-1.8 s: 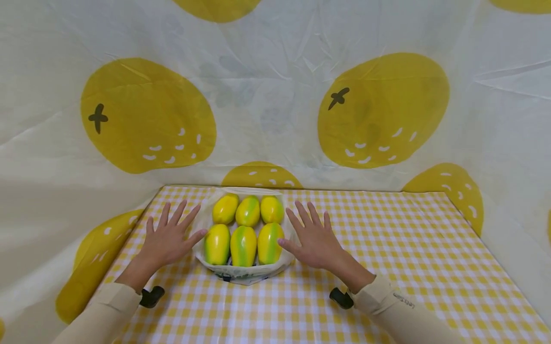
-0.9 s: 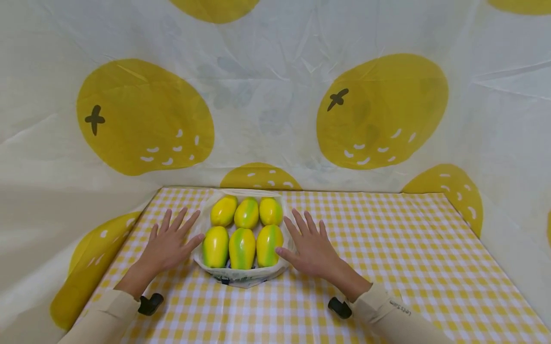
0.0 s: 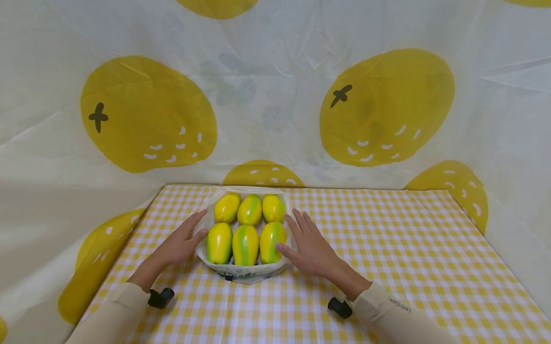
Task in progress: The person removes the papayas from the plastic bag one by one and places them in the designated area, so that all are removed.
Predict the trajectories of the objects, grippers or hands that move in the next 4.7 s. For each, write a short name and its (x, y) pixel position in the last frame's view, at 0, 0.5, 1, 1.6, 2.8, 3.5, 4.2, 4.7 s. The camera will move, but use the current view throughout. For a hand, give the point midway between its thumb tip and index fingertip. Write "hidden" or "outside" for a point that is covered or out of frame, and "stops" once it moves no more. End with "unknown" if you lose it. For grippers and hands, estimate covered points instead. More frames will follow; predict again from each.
right hand: (287, 231) (284, 228) (279, 225) (276, 229) (272, 233) (275, 233) (275, 230) (281, 227)

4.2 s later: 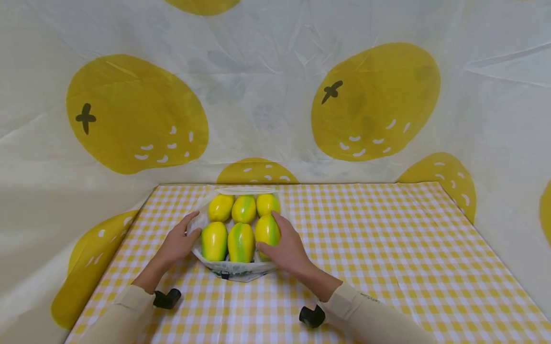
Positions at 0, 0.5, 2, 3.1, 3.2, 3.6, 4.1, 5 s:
yellow-green papaya: (268, 234) (273, 232) (297, 222) (316, 216) (318, 216) (322, 214) (330, 212) (342, 205)
right hand: (270, 227) (276, 224) (301, 213) (321, 207) (323, 206) (326, 204) (334, 201) (345, 196)

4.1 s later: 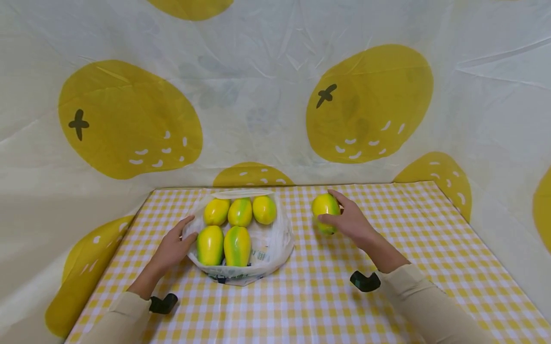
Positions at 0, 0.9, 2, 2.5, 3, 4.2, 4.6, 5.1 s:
yellow-green papaya: (325, 213) (338, 207) (355, 203) (360, 201) (366, 198) (380, 194) (381, 193) (384, 194)
right hand: (330, 202) (341, 197) (358, 192) (365, 189) (371, 188) (384, 184) (385, 183) (389, 185)

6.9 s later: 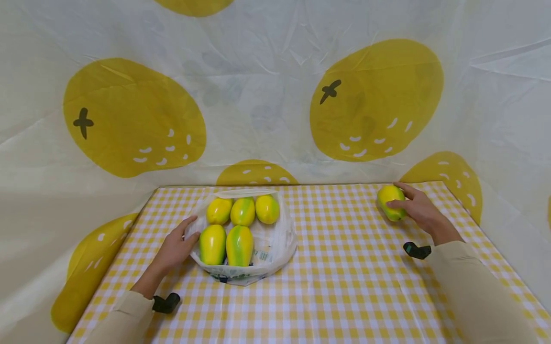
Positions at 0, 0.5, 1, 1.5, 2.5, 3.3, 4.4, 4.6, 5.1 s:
right hand: (397, 192) (396, 193) (397, 193) (396, 192) (382, 183) (364, 187) (342, 200) (339, 202) (327, 207)

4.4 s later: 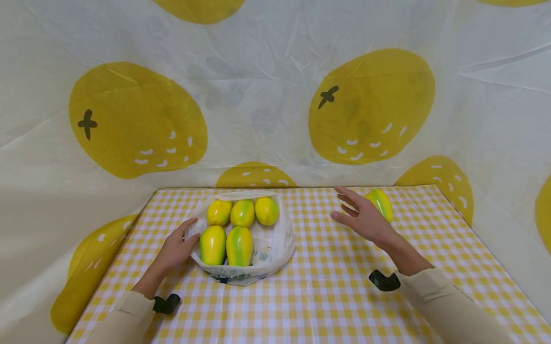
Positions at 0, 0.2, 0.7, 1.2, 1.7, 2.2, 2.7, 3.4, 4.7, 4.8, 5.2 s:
right hand: (340, 201) (337, 203) (326, 208) (314, 214) (301, 219) (290, 224) (276, 232) (256, 237) (237, 239) stops

